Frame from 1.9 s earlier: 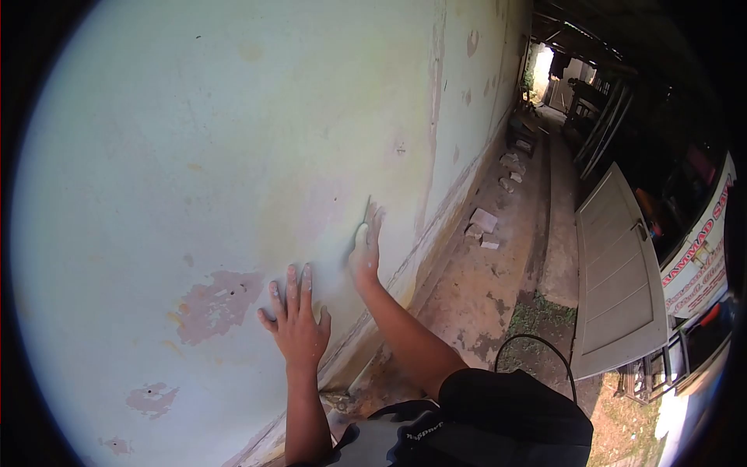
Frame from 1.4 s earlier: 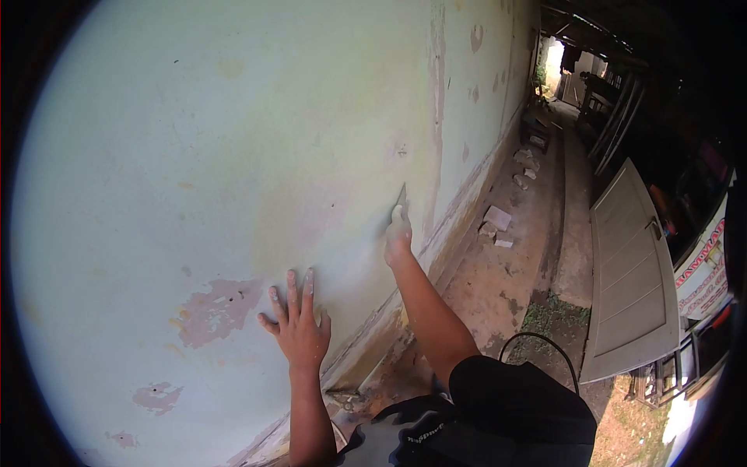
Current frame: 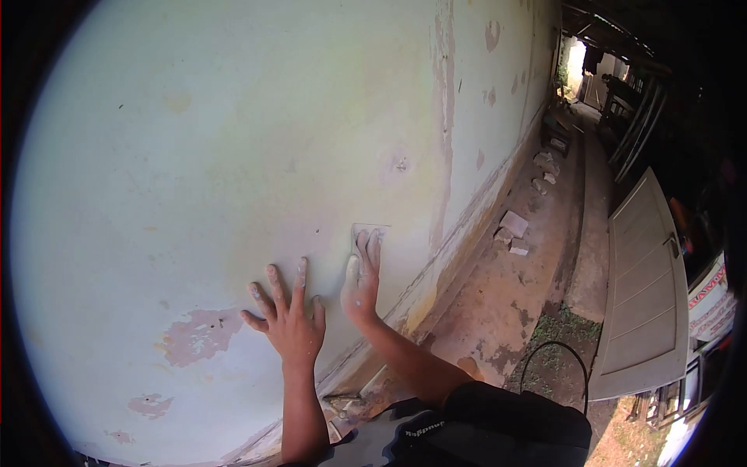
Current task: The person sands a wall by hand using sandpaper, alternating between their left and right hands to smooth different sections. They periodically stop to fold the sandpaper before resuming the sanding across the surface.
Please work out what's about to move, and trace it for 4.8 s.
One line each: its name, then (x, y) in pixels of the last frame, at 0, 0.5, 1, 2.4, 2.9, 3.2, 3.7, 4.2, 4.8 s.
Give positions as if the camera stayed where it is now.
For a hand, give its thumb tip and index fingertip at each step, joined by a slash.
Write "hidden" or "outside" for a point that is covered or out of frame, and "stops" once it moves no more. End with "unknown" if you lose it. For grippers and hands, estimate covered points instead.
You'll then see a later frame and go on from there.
sandpaper sheet with blue print: (371, 239) (357, 252) (382, 228) (397, 230) (397, 225) (431, 211) (412, 223) (398, 233) (406, 229)
left hand: (314, 302)/(301, 265) (306, 303)/(308, 268) (308, 308)/(313, 271) (322, 251)/(342, 235) (346, 240)/(363, 223) (357, 231)/(376, 210) (361, 228)/(377, 209) (359, 227)/(376, 202) (350, 243)/(356, 211)
right hand: (352, 257)/(361, 234) (343, 271)/(351, 250) (370, 238)/(378, 223) (376, 243)/(391, 226) (387, 232)/(401, 216) (416, 212)/(424, 199) (395, 231)/(404, 212) (377, 246)/(387, 223) (387, 239)/(397, 220)

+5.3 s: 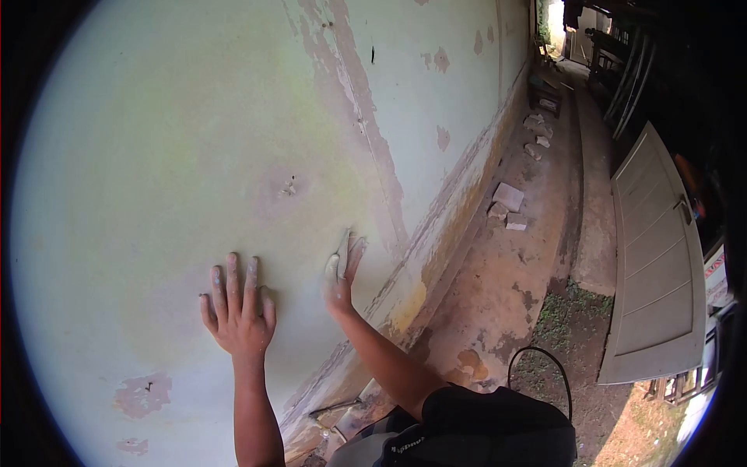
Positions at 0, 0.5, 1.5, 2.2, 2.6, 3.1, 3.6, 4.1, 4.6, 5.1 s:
sandpaper sheet with blue print: (353, 246) (370, 228) (359, 193) (285, 260) (359, 191) (371, 207) (195, 222) (70, 154) (88, 74) outside
left hand: (255, 293)/(250, 261) (254, 292)/(251, 261) (257, 301)/(254, 269) (220, 316)/(204, 285) (219, 315)/(206, 284) (220, 317)/(205, 285) (142, 362)/(110, 326) unknown
right hand: (333, 253)/(350, 233) (358, 234)/(371, 219) (339, 201)/(352, 175) (275, 292)/(263, 260) (340, 201)/(351, 176) (360, 215)/(365, 194) (194, 254)/(161, 225) (83, 198)/(55, 181) (92, 117)/(74, 89) (164, 21)/outside

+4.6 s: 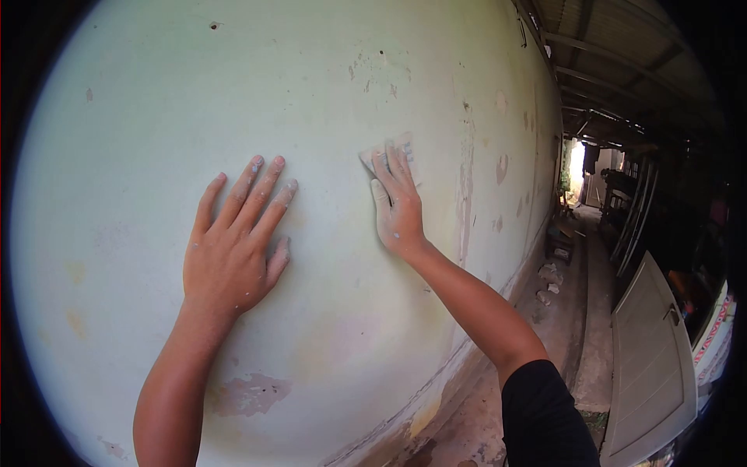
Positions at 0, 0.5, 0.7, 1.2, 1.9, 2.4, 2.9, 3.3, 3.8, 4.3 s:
sandpaper sheet with blue print: (389, 159) (433, 143) (372, 193) (408, 165) (395, 211) (418, 143) (456, 119) (428, 158) (404, 217) (414, 201)
left hand: (274, 240)/(290, 184) (295, 233)/(309, 178) (299, 228)/(310, 179) (300, 236)/(312, 182) (308, 217)/(324, 167) (325, 202)/(341, 151) (349, 179)/(365, 129) (349, 183)/(362, 135) (350, 185)/(363, 141) (359, 180)/(373, 135)
right hand: (372, 185)/(370, 155) (416, 159)/(417, 136) (358, 229)/(346, 202) (393, 187)/(391, 159) (395, 227)/(384, 209) (404, 168)/(403, 143) (446, 123)/(444, 107) (421, 182)/(417, 162) (407, 244)/(395, 231) (412, 230)/(401, 215)

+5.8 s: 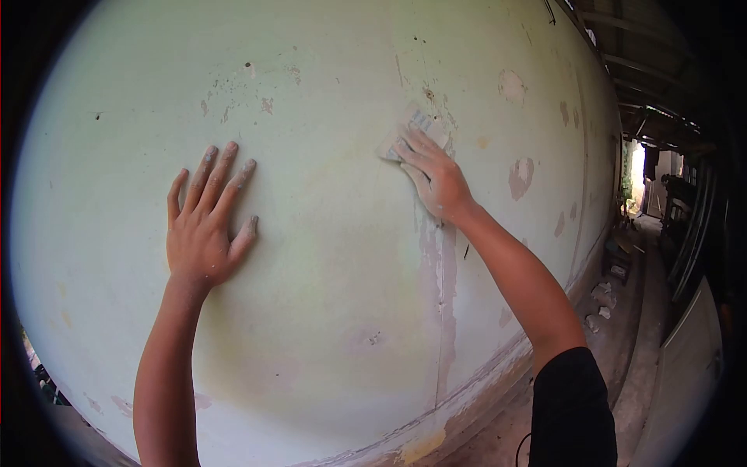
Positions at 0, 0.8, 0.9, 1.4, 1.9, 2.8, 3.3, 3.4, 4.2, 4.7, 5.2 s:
sandpaper sheet with blue print: (414, 138) (419, 135) (415, 192) (426, 144) (433, 193) (439, 192) (436, 146) (438, 150) (443, 195) (441, 167) (443, 160)
left hand: (241, 220)/(248, 162) (247, 227)/(251, 169) (251, 225)/(254, 166) (311, 232)/(322, 183) (312, 234)/(321, 185) (315, 237)/(322, 193) (311, 235)/(320, 195) (311, 233)/(319, 191) (355, 212)/(354, 161) (354, 217)/(355, 166) (356, 218)/(357, 168)
right hand: (406, 167)/(394, 144) (405, 167)/(398, 144) (407, 223)/(399, 197) (416, 166)/(413, 142) (421, 216)/(421, 188) (434, 217)/(433, 194) (434, 171)/(431, 149) (434, 177)/(430, 154) (436, 222)/(430, 199) (431, 189)/(429, 168) (433, 181)/(432, 159)

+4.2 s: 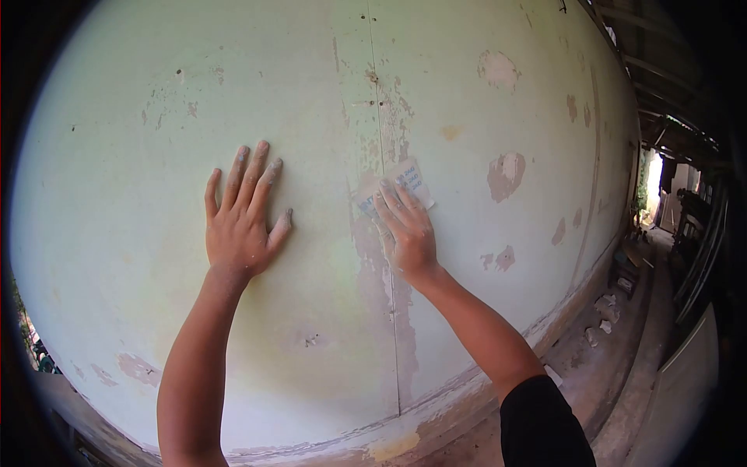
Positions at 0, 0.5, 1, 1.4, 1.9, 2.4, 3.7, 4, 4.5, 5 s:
sandpaper sheet with blue print: (392, 194) (387, 162) (390, 153) (391, 222) (390, 209) (383, 148) (377, 184) (371, 205) (373, 238) (372, 188)
left hand: (277, 212)/(275, 158) (277, 217)/(276, 163) (278, 218)/(278, 166) (279, 220)/(278, 169) (298, 230)/(291, 176) (300, 230)/(293, 179) (293, 225)/(291, 184) stops
right hand: (384, 224)/(375, 198) (374, 186)/(373, 163) (377, 178)/(378, 153) (382, 245)/(374, 221) (381, 234)/(376, 210) (372, 174)/(371, 150) (362, 210)/(360, 183) (364, 231)/(354, 206) (372, 266)/(356, 246) (368, 222)/(357, 198)

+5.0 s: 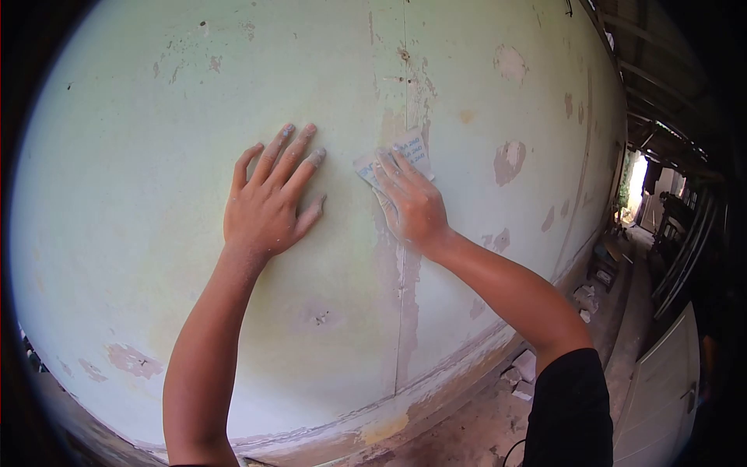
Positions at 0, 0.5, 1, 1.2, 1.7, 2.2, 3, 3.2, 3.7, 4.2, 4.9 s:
sandpaper sheet with blue print: (394, 162) (400, 125) (404, 119) (392, 173) (409, 207) (414, 219) (395, 267) (395, 219) (394, 228) (389, 228) (388, 218)
left hand: (315, 195)/(317, 156) (314, 195)/(317, 156) (313, 197)/(315, 160) (311, 197)/(314, 159) (314, 210)/(315, 177) stops
right hand: (388, 195)/(379, 170) (394, 161)/(384, 130) (397, 146)/(388, 121) (385, 205)/(374, 177) (389, 219)/(397, 198) (396, 230)/(403, 212) (375, 280)/(377, 262) (374, 234)/(376, 211) (371, 246)/(373, 223) (367, 246)/(369, 224) (365, 238)/(367, 215)

